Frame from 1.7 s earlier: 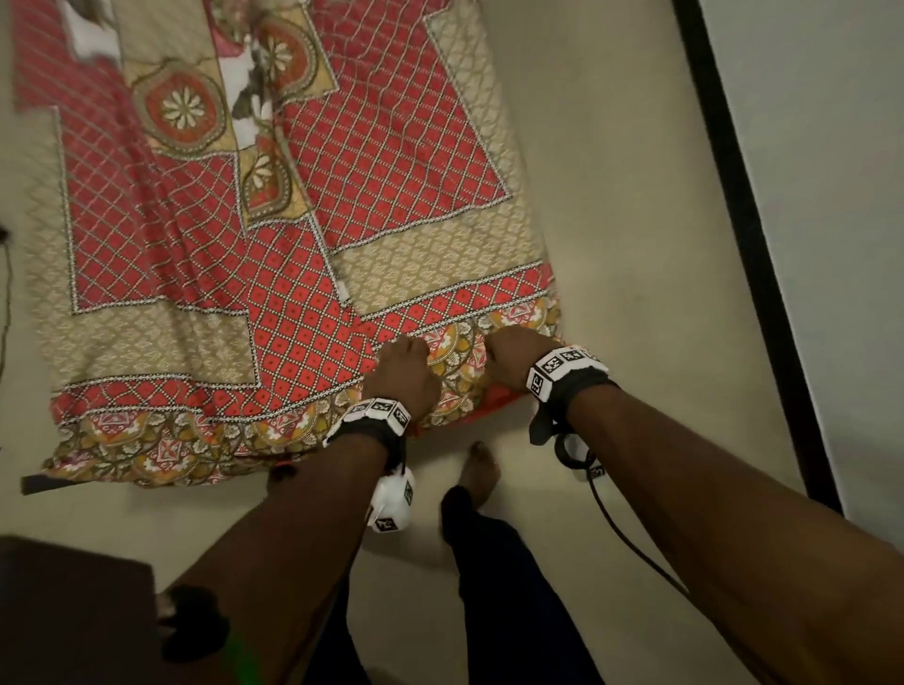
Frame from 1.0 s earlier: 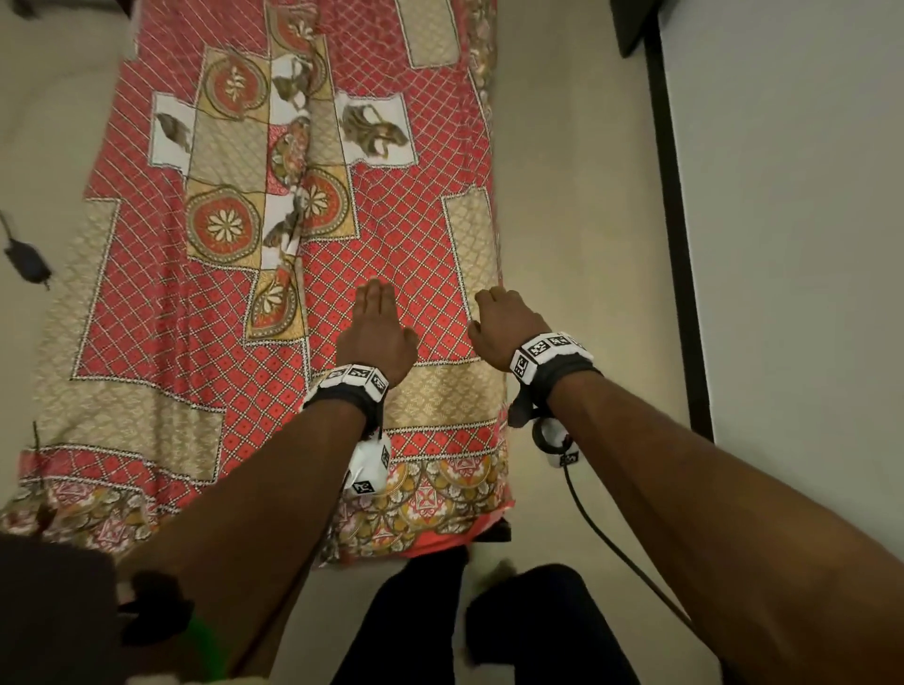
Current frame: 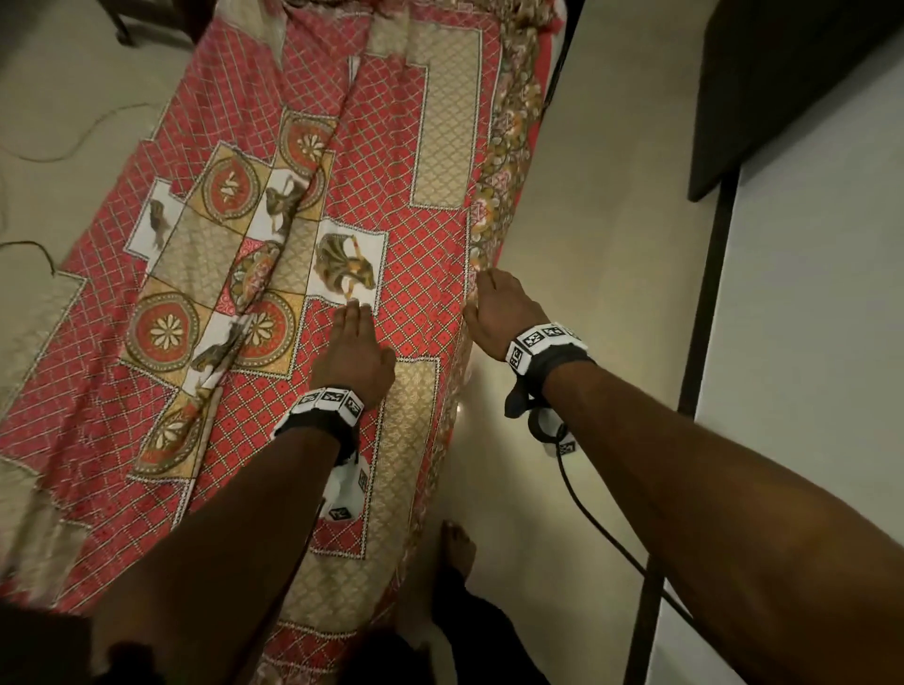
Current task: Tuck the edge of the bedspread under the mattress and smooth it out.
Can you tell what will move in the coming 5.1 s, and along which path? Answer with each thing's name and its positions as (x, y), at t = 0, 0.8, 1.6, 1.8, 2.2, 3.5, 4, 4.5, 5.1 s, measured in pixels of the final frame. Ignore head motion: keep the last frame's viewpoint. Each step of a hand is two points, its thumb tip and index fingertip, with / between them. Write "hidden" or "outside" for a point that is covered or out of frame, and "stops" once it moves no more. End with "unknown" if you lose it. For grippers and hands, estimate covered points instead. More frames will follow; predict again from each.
red and beige patterned bedspread: (261, 290) (261, 290) (412, 31) (415, 30) (435, 42) (369, 47) (387, 88) (384, 38) (365, 45)
left hand: (387, 346)/(361, 307) (502, 90)/(479, 66) (532, 24)/(513, 13) (531, 27)/(512, 13) (578, 12)/(573, 19) outside/(420, 6) (363, 5)/(358, 31) outside outside
right hand: (469, 304)/(484, 277) (566, 69)/(577, 55) (543, 12)/(553, 12) outside/(541, 11) outside/(589, 6) outside outside outside outside

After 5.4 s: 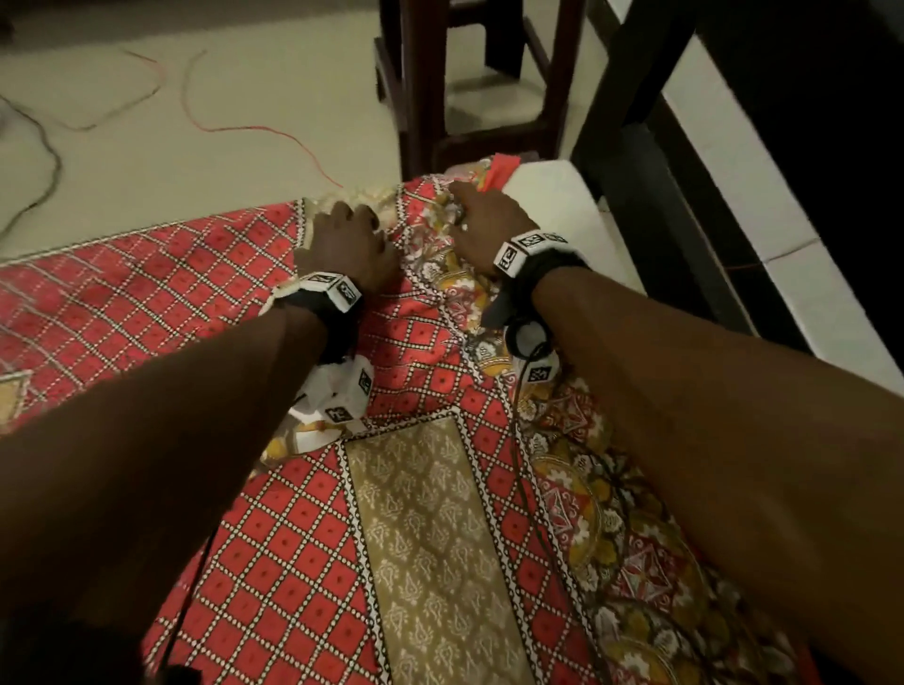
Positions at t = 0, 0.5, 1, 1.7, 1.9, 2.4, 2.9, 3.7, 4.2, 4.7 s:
red and beige patterned bedspread: (381, 459) (407, 417) (378, 420) (313, 595) (354, 684) outside outside outside outside outside
left hand: (389, 242)/(370, 231) (397, 164)/(373, 136) (402, 177)/(363, 102) (546, 612)/(523, 536) outside outside outside outside outside outside
right hand: (451, 229)/(455, 194) (493, 138)/(495, 115) (466, 153)/(492, 122) (580, 566)/(622, 505) outside outside outside outside outside outside

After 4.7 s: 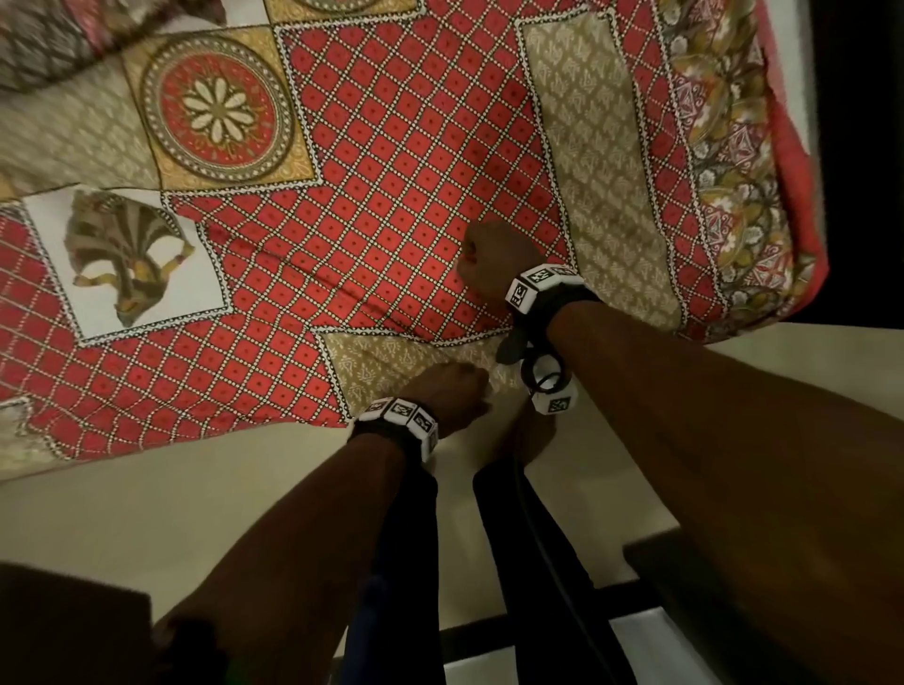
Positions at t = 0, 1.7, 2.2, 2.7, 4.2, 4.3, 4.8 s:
red and beige patterned bedspread: (353, 205) (451, 46) (433, 65) (278, 70) outside stops
left hand: (486, 399)/(473, 382) outside outside outside outside outside outside
right hand: (462, 257)/(471, 248) outside outside outside outside outside outside

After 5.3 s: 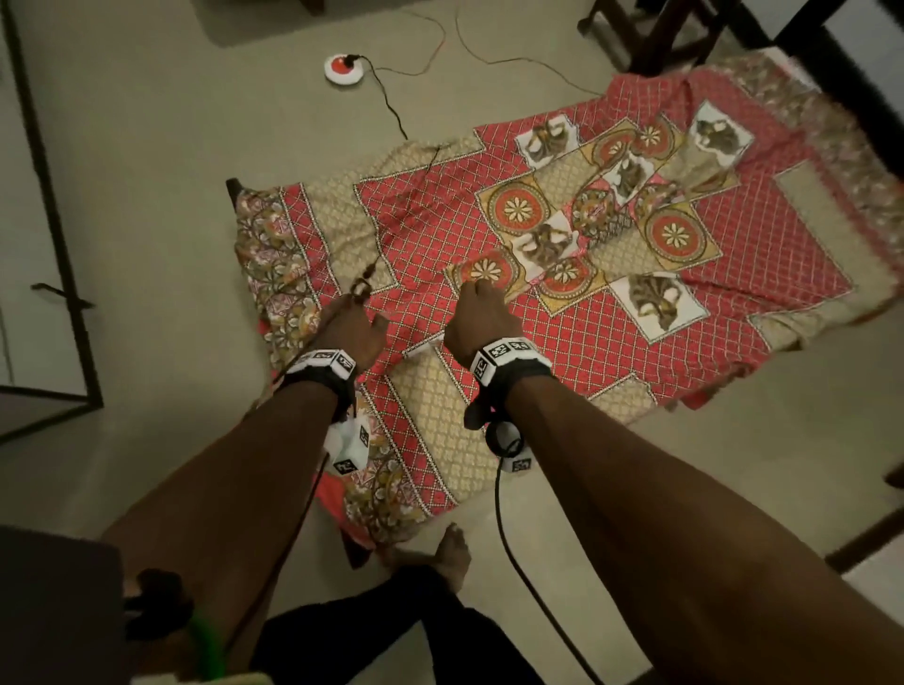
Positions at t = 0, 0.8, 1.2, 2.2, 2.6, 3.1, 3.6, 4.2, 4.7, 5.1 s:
red and beige patterned bedspread: (565, 247) (565, 247) (565, 247) (565, 247) (565, 247) (565, 247) (565, 247) (565, 247) (569, 225) (565, 217)
left hand: (380, 312)/(358, 300) (173, 225)/(168, 200) (129, 150)/(129, 132) outside outside outside outside (558, 52)/(567, 66) (540, 106)/(546, 115) (542, 99)/(541, 105)
right hand: (456, 325)/(467, 298) (265, 279)/(295, 261) (218, 191)/(249, 179) outside/(232, 1) outside outside outside (520, 54)/(520, 70) (524, 111)/(530, 122) (521, 100)/(525, 109)

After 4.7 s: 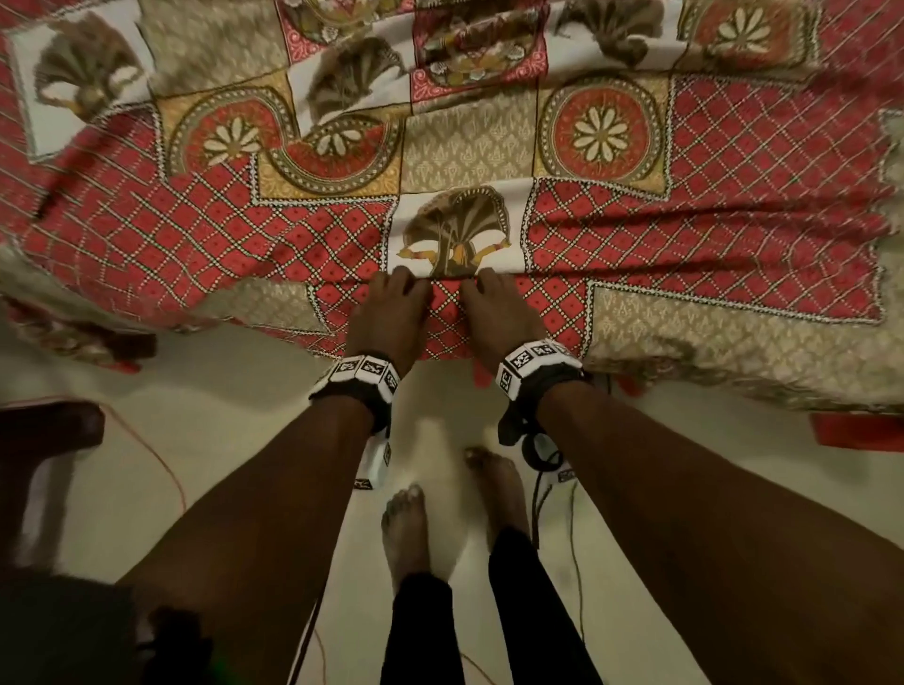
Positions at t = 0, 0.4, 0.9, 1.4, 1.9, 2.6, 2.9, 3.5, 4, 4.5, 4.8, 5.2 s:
red and beige patterned bedspread: (466, 141) (469, 150) (475, 188) (501, 157) (570, 169) (632, 185) (667, 187) (721, 154) (736, 147) (465, 147) stops
left hand: (421, 319)/(420, 298) (413, 328)/(418, 322) (409, 481)/(415, 476) (489, 414)/(486, 397) (738, 365)/(736, 341) (788, 428)/(786, 418) (822, 424)/(809, 409) outside outside (865, 316)/(841, 294) (635, 283)/(616, 264) (403, 314)/(394, 296)
right hand: (474, 316)/(469, 292) (473, 334)/(466, 320) (474, 467)/(468, 453) (558, 415)/(552, 390) (776, 378)/(780, 337) (817, 418)/(800, 413) (872, 423)/(857, 409) outside outside outside (706, 283)/(697, 253) (452, 318)/(446, 287)

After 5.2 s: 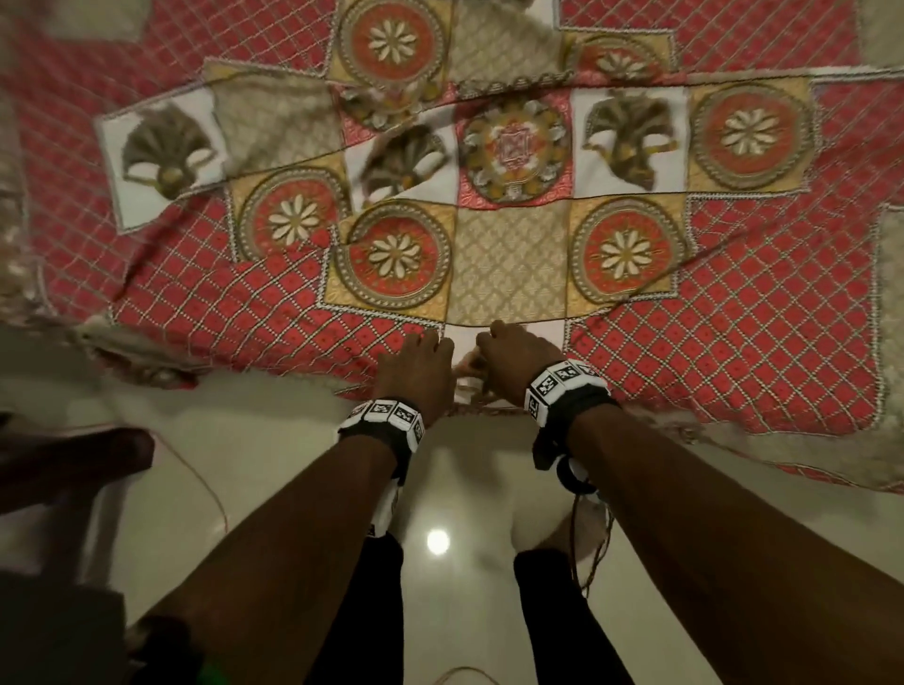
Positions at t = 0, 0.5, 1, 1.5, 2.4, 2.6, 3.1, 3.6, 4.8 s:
red and beige patterned bedspread: (494, 184) (494, 184) (270, 183) (285, 172) (19, 64) (8, 71) outside outside (36, 119)
left hand: (449, 375)/(441, 357) (293, 365)/(288, 347) (219, 336)/(225, 319) (201, 416)/(215, 392) outside outside outside outside outside
right hand: (493, 378)/(486, 348) (333, 349)/(327, 330) (244, 331)/(242, 316) (231, 404)/(234, 398) outside outside outside outside outside

